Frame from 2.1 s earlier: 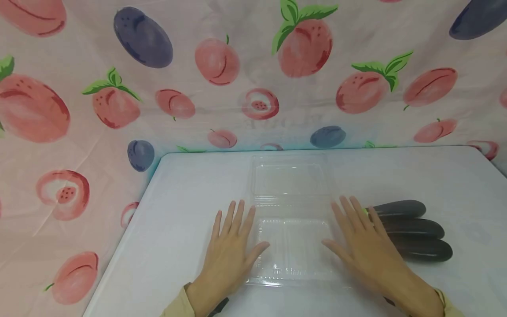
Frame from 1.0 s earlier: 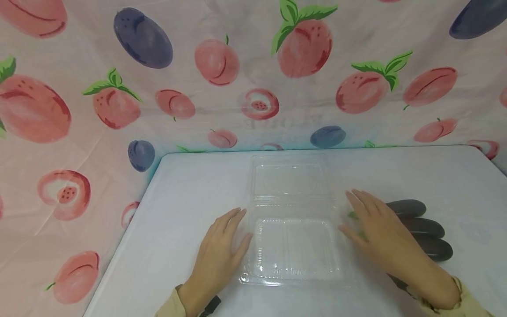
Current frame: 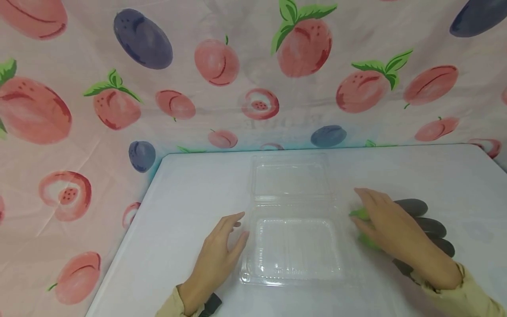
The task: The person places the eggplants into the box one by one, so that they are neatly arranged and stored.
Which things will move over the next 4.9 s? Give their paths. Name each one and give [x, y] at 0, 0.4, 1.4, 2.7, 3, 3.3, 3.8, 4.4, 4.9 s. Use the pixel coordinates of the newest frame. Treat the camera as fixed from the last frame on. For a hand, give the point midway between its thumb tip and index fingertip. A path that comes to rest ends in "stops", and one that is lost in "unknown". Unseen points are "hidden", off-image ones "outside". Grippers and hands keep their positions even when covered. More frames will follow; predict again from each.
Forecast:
dark purple eggplant with green stem: [392, 210] [392, 210] [392, 210] [391, 209] [390, 207] [389, 205] [389, 203] [386, 202] [377, 202]
right hand: [355, 204] [359, 206] [369, 209] [370, 212] [368, 208] [368, 206] [368, 204] [365, 203] [356, 205]

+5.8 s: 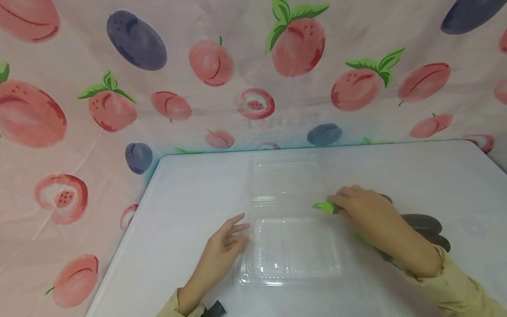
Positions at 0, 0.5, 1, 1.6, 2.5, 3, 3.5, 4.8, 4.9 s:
dark purple eggplant with green stem: [354, 205] [348, 205] [341, 205] [327, 205] [309, 208] [303, 212] [297, 215] [295, 222] [295, 223]
right hand: [336, 208] [328, 208] [320, 209] [306, 209] [290, 212] [284, 217] [279, 219] [276, 227] [276, 227]

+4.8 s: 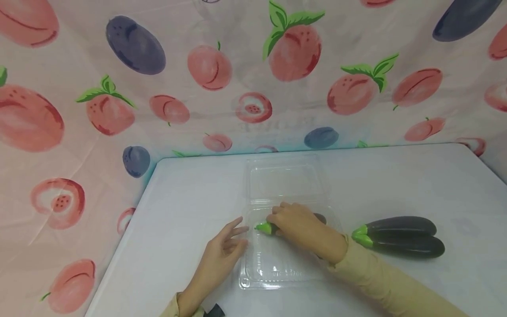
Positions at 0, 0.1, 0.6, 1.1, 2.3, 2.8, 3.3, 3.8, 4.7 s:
right hand: [274, 229] [273, 230] [273, 230] [279, 228] [302, 221] [312, 219] [321, 219] [337, 219] [359, 226]

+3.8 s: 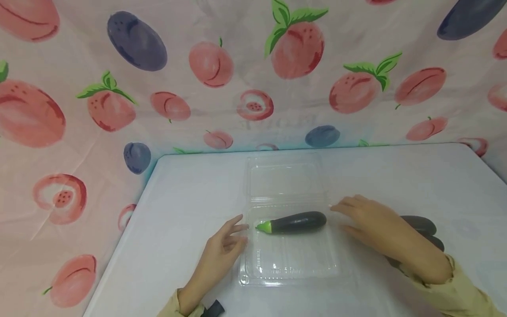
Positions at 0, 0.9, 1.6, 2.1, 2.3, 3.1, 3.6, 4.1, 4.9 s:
dark purple eggplant with green stem: [396, 225] [396, 225] [396, 225] [398, 228] [398, 228] [399, 226] [394, 219] [391, 213] [361, 211]
right hand: [337, 218] [360, 225] [371, 227] [373, 229] [373, 229] [371, 224] [366, 219] [365, 213] [335, 214]

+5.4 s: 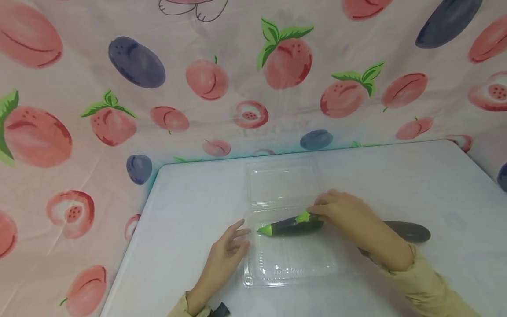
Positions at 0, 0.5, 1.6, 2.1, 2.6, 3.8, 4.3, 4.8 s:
dark purple eggplant with green stem: [335, 214] [324, 215] [305, 222] [299, 227] [298, 235] [300, 243] stops
right hand: [316, 218] [305, 217] [288, 224] [284, 229] [281, 235] [282, 245] stops

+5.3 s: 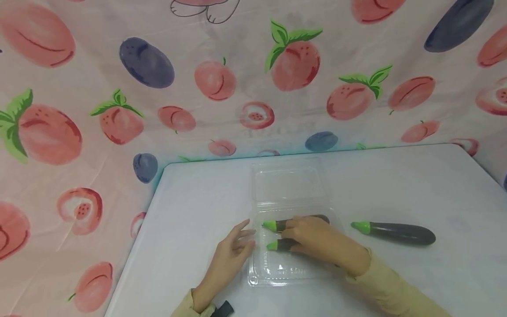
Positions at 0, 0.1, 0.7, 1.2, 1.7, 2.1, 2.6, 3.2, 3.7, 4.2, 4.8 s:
right hand: [289, 245] [290, 244] [301, 234] [316, 228] [329, 225] [338, 224] [348, 223] [356, 225] [361, 228] stops

